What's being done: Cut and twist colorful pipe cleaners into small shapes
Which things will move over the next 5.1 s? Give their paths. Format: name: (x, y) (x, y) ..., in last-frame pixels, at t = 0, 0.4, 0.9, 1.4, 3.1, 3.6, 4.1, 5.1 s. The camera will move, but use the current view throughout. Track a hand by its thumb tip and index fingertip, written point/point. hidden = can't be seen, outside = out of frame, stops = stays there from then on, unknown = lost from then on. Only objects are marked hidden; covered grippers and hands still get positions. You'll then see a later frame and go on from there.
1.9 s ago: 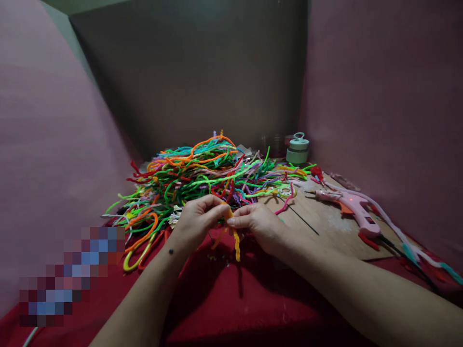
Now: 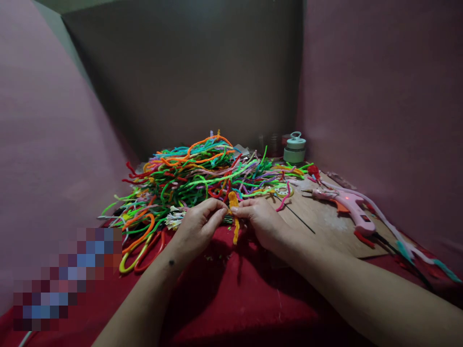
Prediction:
scissors with red and yellow handles: (145, 246) (145, 246) (145, 246) (145, 246) (131, 308) (215, 246) stops
left hand: (227, 211)/(229, 217) (228, 215)/(229, 217) (228, 216)/(226, 223) (222, 212)/(225, 210) (141, 302)/(127, 283) (200, 271)/(208, 235) (203, 271)/(208, 236) (202, 264)/(206, 236)

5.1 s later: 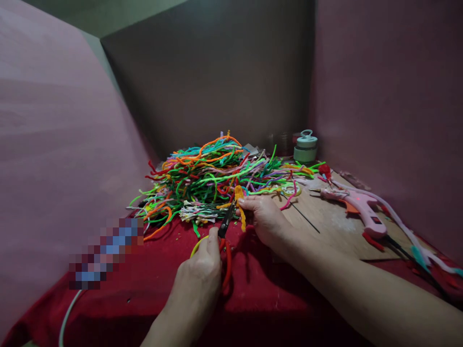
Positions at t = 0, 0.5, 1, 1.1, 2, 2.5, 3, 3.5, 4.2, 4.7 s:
scissors with red and yellow handles: (221, 238) (206, 236) (161, 245) (164, 244) (158, 235) stops
left hand: (209, 252)/(214, 228) (203, 250)/(200, 231) (165, 245)/(160, 251) (167, 240)/(163, 244) (251, 221)/(249, 230) (257, 229)/(252, 238) (229, 204)/(227, 205) (234, 202)/(234, 203) (231, 204)/(233, 203) (232, 206)/(230, 211)
right hand: (237, 202)/(237, 206) (237, 203)/(239, 206) (232, 204)/(239, 215) (232, 204)/(239, 213) (238, 196)/(241, 203) (241, 194)/(244, 200) (240, 192)/(241, 196) (236, 201)/(235, 200) (234, 210)/(239, 213) (235, 215)/(238, 216)

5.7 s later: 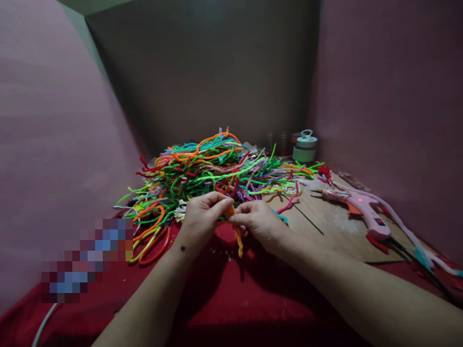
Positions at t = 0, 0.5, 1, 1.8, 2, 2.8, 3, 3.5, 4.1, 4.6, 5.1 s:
short folded orange pipe cleaner: (232, 216) (237, 205) (239, 201) (232, 206) (233, 207) (234, 200) (232, 205) (241, 197) (246, 192) (241, 195) (244, 192)
left hand: (233, 200)/(233, 207) (236, 205)/(236, 212) (238, 212)/(235, 219) (233, 212)/(234, 215) (234, 211)/(232, 217) (224, 196)/(233, 203) (229, 204)/(236, 217) (236, 210)/(233, 218) (238, 210)/(239, 204) (239, 212)/(241, 222) (246, 214)/(245, 222)
right hand: (230, 221)/(236, 224) (235, 209)/(240, 211) (238, 210)/(242, 213) (233, 204)/(229, 206) (234, 203)/(232, 208) (237, 200)/(235, 199) (234, 204)/(230, 204) (237, 204)/(238, 206) (245, 195)/(247, 198) (239, 200)/(240, 200) (242, 196)/(242, 195)

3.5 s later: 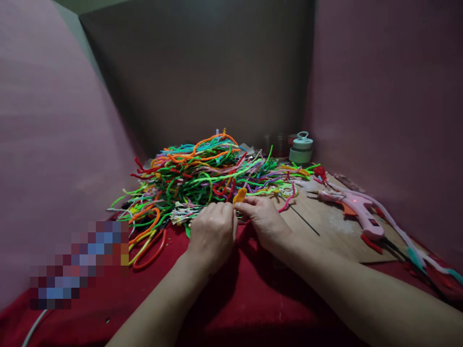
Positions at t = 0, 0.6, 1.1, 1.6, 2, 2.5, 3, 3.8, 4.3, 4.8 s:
short folded orange pipe cleaner: (238, 200) (243, 194) (238, 197) (241, 194) (244, 192) (247, 190) (282, 144) (290, 161) (295, 160) (291, 167)
left hand: (233, 213)/(230, 220) (235, 213)/(236, 207) (235, 214)/(238, 224) (243, 216)/(242, 224) (240, 210)/(245, 214) (242, 207)/(245, 214) (278, 151)/(271, 160) (289, 163)/(282, 169) (291, 163)/(283, 167) (282, 160)/(283, 162)
right hand: (234, 207)/(235, 208) (241, 197)/(244, 200) (235, 202)/(236, 202) (239, 199)/(238, 198) (240, 196)/(238, 194) (241, 189)/(245, 189) (207, 244)/(207, 242) unknown

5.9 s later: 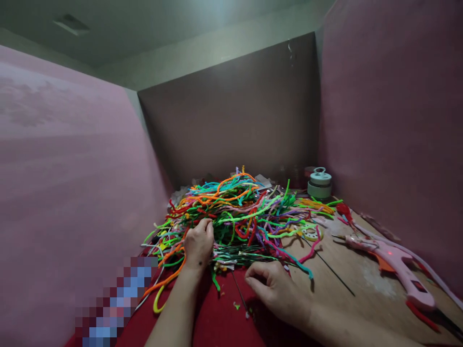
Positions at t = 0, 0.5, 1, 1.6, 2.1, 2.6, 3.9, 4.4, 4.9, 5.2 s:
long yellow-orange pipe cleaner: hidden hidden hidden (221, 213) (309, 170) (261, 222) (249, 236) (244, 233) (232, 238) (232, 242)
left hand: (210, 224)/(211, 221) (213, 223)/(213, 221) (205, 216)/(208, 208) (211, 219)/(210, 202) (208, 216)/(207, 204) (239, 221)/(244, 221) (206, 215)/(210, 211) (198, 215)/(201, 214) (184, 219)/(182, 220) (169, 219)/(167, 221)
right hand: (250, 279)/(247, 291) (250, 283)/(246, 295) (244, 235)/(236, 237) (229, 211)/(226, 214) (296, 176)/(300, 176) (266, 214)/(270, 212) (286, 205)/(283, 213) (289, 206)/(286, 211) (279, 212)/(274, 215) (286, 213)/(279, 209)

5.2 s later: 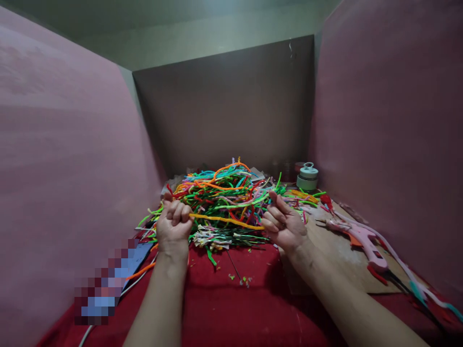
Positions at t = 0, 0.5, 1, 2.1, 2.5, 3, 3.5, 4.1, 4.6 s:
long yellow-orange pipe cleaner: (230, 221) (257, 255) (253, 256) (254, 258) (253, 258) (253, 249) (256, 249) (259, 249) (260, 248)
left hand: (169, 201)/(169, 201) (203, 197)/(210, 193) (202, 196)/(211, 192) (202, 195)/(212, 193) (203, 196)/(212, 192) (236, 216)/(237, 212) (244, 224)/(245, 228) (245, 225)/(246, 231) (244, 227)/(244, 228)
right hand: (280, 197)/(273, 193) (241, 235)/(229, 253) (235, 242)/(236, 246) (241, 250)/(238, 256) (238, 246)/(237, 253) (245, 227)/(244, 224) stops

